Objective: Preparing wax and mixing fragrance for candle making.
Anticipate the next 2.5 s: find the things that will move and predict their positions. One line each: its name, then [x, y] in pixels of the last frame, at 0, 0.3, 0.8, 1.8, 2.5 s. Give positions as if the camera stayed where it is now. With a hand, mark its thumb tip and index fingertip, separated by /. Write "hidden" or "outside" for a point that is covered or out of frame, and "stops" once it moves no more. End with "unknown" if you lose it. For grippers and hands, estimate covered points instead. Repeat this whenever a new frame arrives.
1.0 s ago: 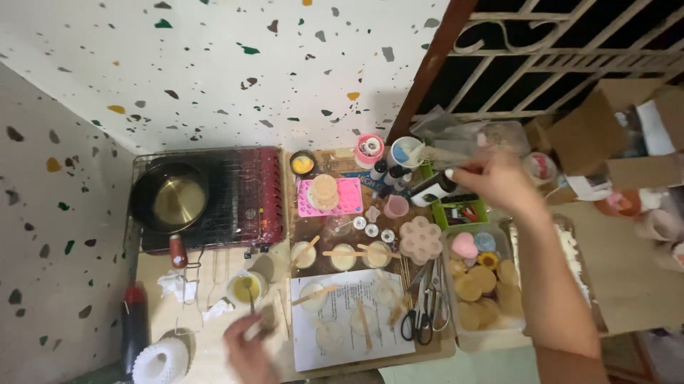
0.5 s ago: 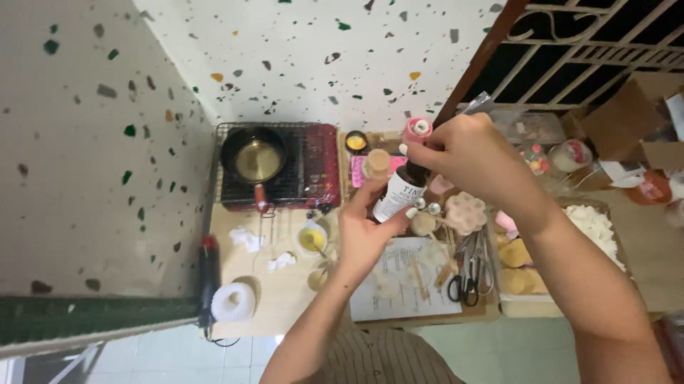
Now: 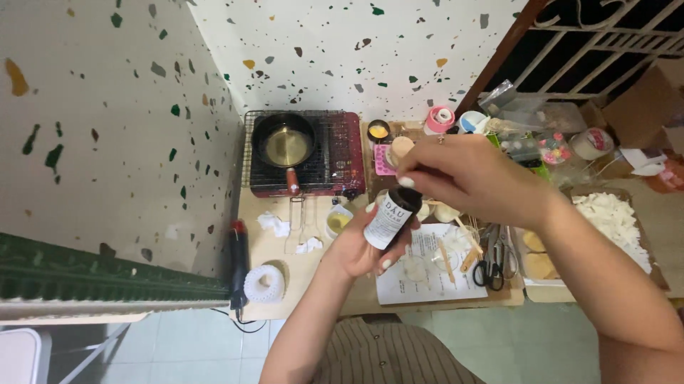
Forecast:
dark fragrance bottle with white label: [391, 218] [384, 230] [362, 285] [281, 277] [300, 248]
left hand: [370, 201]/[414, 225] [359, 219]/[404, 237] [344, 268]/[381, 284] [292, 292]/[278, 268] [306, 259]/[294, 241]
right hand: [412, 174]/[410, 167] [412, 200]/[401, 178] [429, 316]/[396, 294] [347, 260]/[354, 247] [366, 260]/[360, 248]

